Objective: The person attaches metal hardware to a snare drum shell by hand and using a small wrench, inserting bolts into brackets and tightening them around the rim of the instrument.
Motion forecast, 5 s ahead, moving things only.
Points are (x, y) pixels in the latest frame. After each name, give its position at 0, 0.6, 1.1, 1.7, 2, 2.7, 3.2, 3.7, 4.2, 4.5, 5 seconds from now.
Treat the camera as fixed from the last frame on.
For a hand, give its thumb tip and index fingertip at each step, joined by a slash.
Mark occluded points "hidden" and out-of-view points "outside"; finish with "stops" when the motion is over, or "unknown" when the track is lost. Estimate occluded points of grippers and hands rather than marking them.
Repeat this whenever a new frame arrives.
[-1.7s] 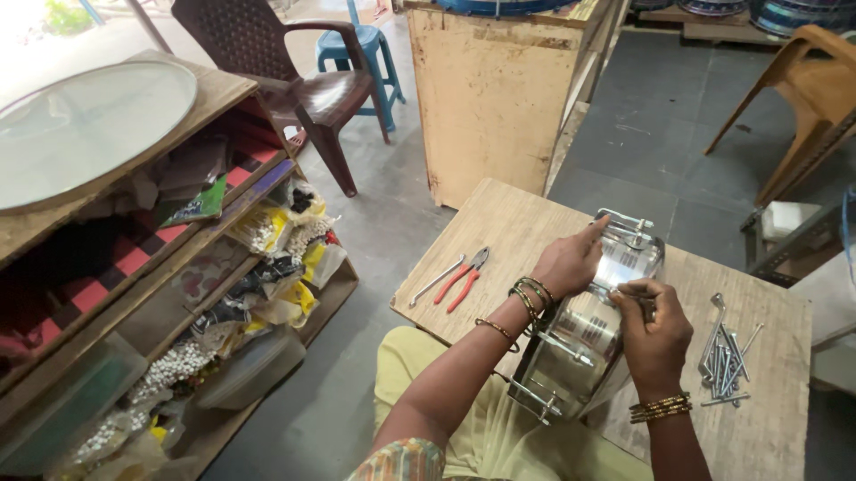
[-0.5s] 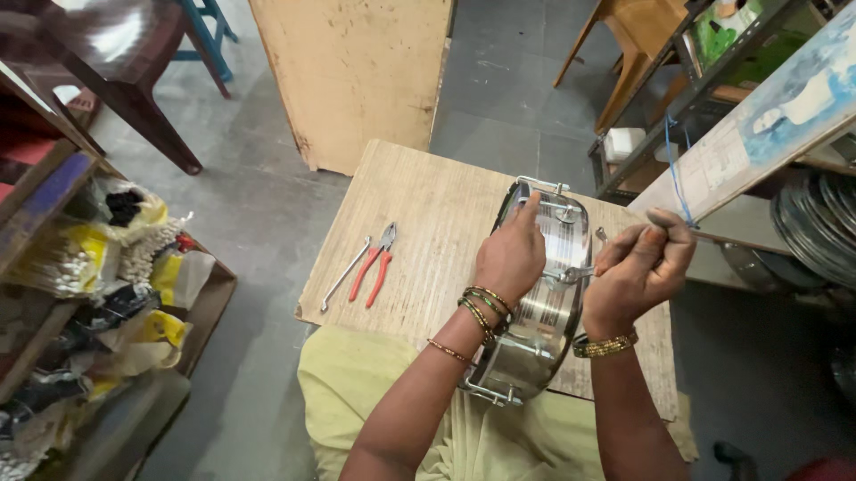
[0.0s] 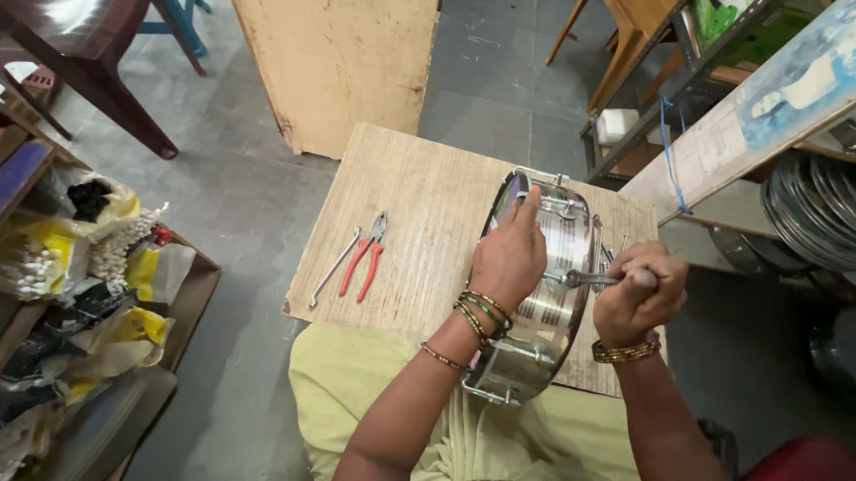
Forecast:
small steel wrench: (609, 279) (604, 281) (601, 282) (582, 243) (626, 273) (582, 234) (608, 270) (616, 245) (591, 242) (617, 251) (587, 245)
right hand: (640, 273)/(635, 266) (567, 174)/(567, 195) (632, 259)/(627, 262) (581, 201)/(579, 203) (631, 263)/(649, 258) (584, 200)/(580, 195) (601, 260)/(617, 248) (617, 228)/(626, 211) (594, 207)/(591, 198) (621, 234)/(630, 216) (589, 221)/(595, 204)

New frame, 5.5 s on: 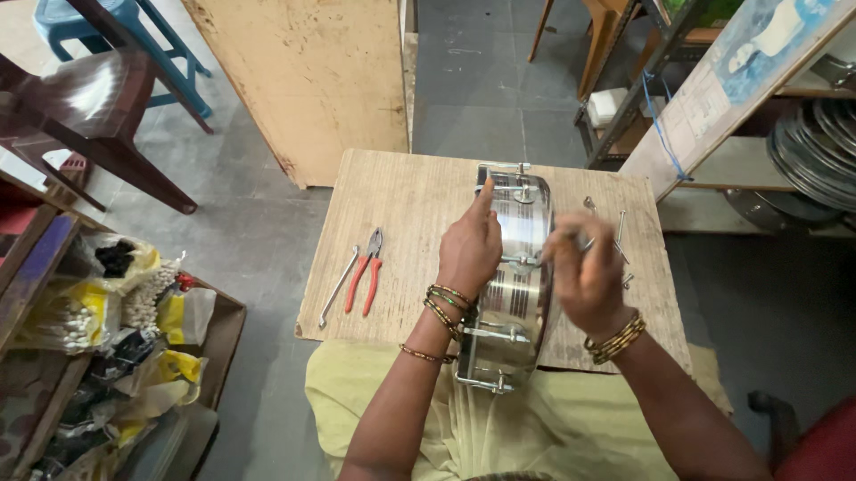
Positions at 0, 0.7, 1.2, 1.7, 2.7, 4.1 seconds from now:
shiny steel drum: (510, 279) (508, 275) (508, 274) (508, 276) (515, 305) (516, 312)
small steel wrench: (562, 250) (588, 253) (545, 219) (549, 257) (553, 322) (571, 263)
left hand: (494, 217)/(490, 181) (494, 215)/(490, 177) (497, 218)/(492, 177) (497, 219)/(492, 180) (494, 284)/(471, 232) (506, 323)/(469, 270)
right hand: (560, 234)/(568, 217) (586, 243)/(598, 236) (543, 195)/(542, 181) (549, 244)/(557, 234) (547, 312)/(556, 295) (568, 241)/(566, 229)

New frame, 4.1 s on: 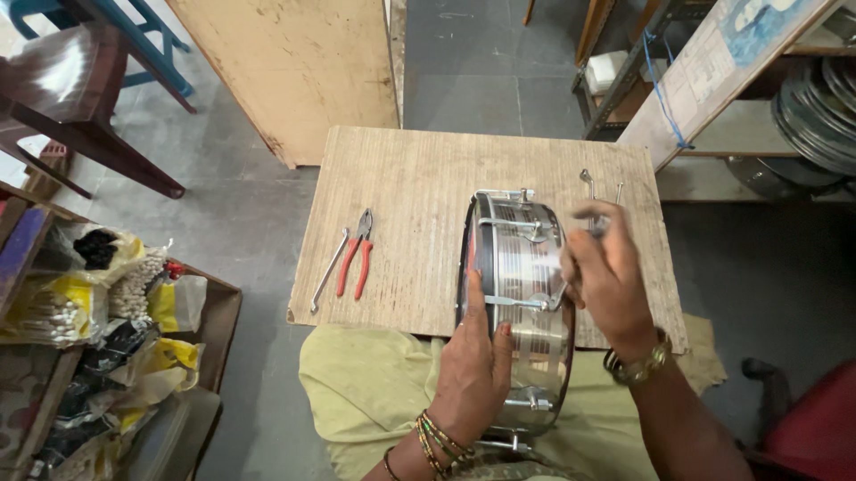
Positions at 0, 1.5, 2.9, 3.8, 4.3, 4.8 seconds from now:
small steel wrench: (576, 261) (560, 264) (568, 298) (569, 270) (586, 306) (551, 262)
right hand: (574, 236)/(571, 222) (555, 242)/(555, 216) (569, 281)/(576, 264) (563, 249)/(562, 224) (583, 292)/(581, 279) (545, 224)/(533, 211)

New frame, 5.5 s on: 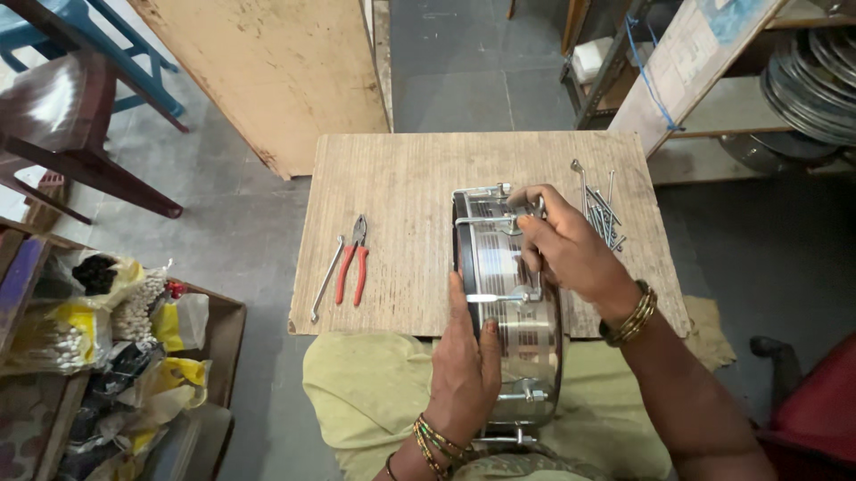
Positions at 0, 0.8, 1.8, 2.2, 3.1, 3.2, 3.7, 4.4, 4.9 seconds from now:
shiny steel drum: (508, 313) (508, 303) (507, 301) (505, 307) (509, 307) (513, 311) (513, 334) (490, 313) (447, 316)
small steel wrench: (538, 250) (566, 256) (541, 242) (584, 268) (560, 251) (560, 250) (555, 241) (559, 326) hidden
left hand: (488, 326)/(447, 275) (487, 322)/(448, 269) (488, 305)/(450, 256) (482, 304)/(442, 259) (496, 316)/(456, 263) (499, 320)/(458, 266) (515, 262)/(460, 213) (442, 266)/(420, 225) (366, 284)/(349, 261)
right hand: (524, 216)/(512, 202) (573, 223)/(569, 202) (530, 218)/(528, 195) (581, 251)/(592, 233) (555, 222)/(550, 203) (552, 218)/(545, 203) (542, 233)/(533, 215) (555, 302)/(554, 312) (513, 316)/(509, 327)

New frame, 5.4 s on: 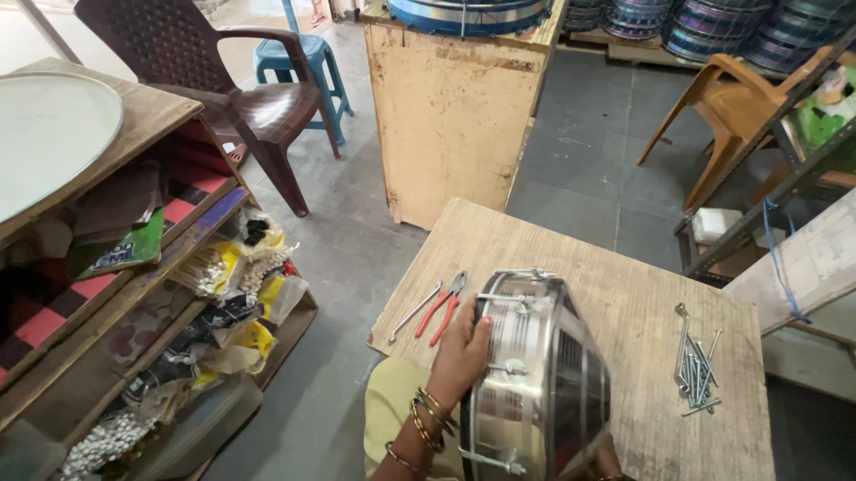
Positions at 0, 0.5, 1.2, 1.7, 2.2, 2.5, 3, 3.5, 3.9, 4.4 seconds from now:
shiny steel drum: (535, 379) (571, 379) (608, 369) (606, 365) stops
small steel wrench: hidden hidden (682, 402) (694, 372) (674, 335) (702, 333) (647, 322) (658, 353) (671, 318) (646, 320)
left hand: (491, 310)/(478, 283) (519, 389)/(506, 343) (574, 362)/(557, 310) stops
right hand: (580, 397)/(567, 399) (595, 361)/(589, 358) (706, 386)/(713, 377) (711, 378)/(733, 357) (680, 323)/(694, 301) (721, 309)/(734, 293) (644, 291)/(639, 283) (655, 351)/(656, 340) (683, 298)/(689, 276) (645, 288)/(646, 268)

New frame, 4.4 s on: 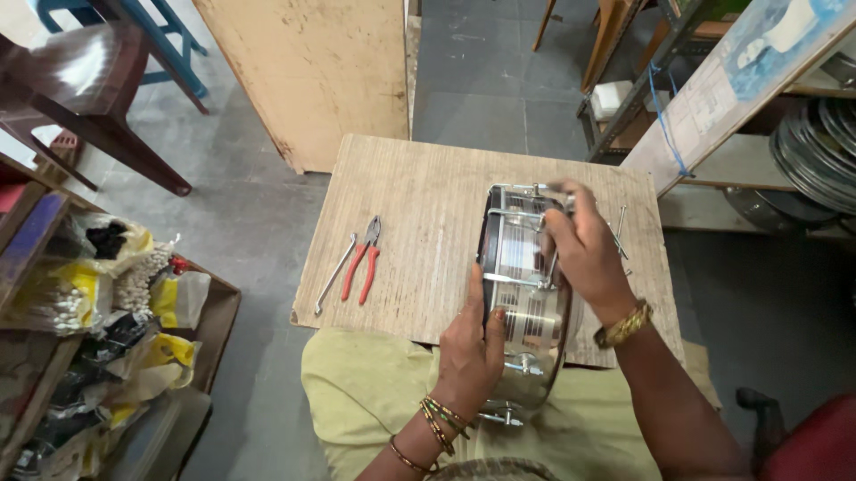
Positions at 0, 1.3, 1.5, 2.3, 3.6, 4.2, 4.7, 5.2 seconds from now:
small steel wrench: (558, 244) (568, 259) (558, 238) (558, 241) (569, 264) (576, 274) (559, 245) (560, 253)
right hand: (552, 212)/(549, 190) (561, 250)/(573, 215) (551, 209)/(553, 182) (548, 213)/(538, 197) (564, 253)/(575, 220) (572, 259)/(590, 227) (550, 216)/(544, 191) (556, 240)/(555, 203)

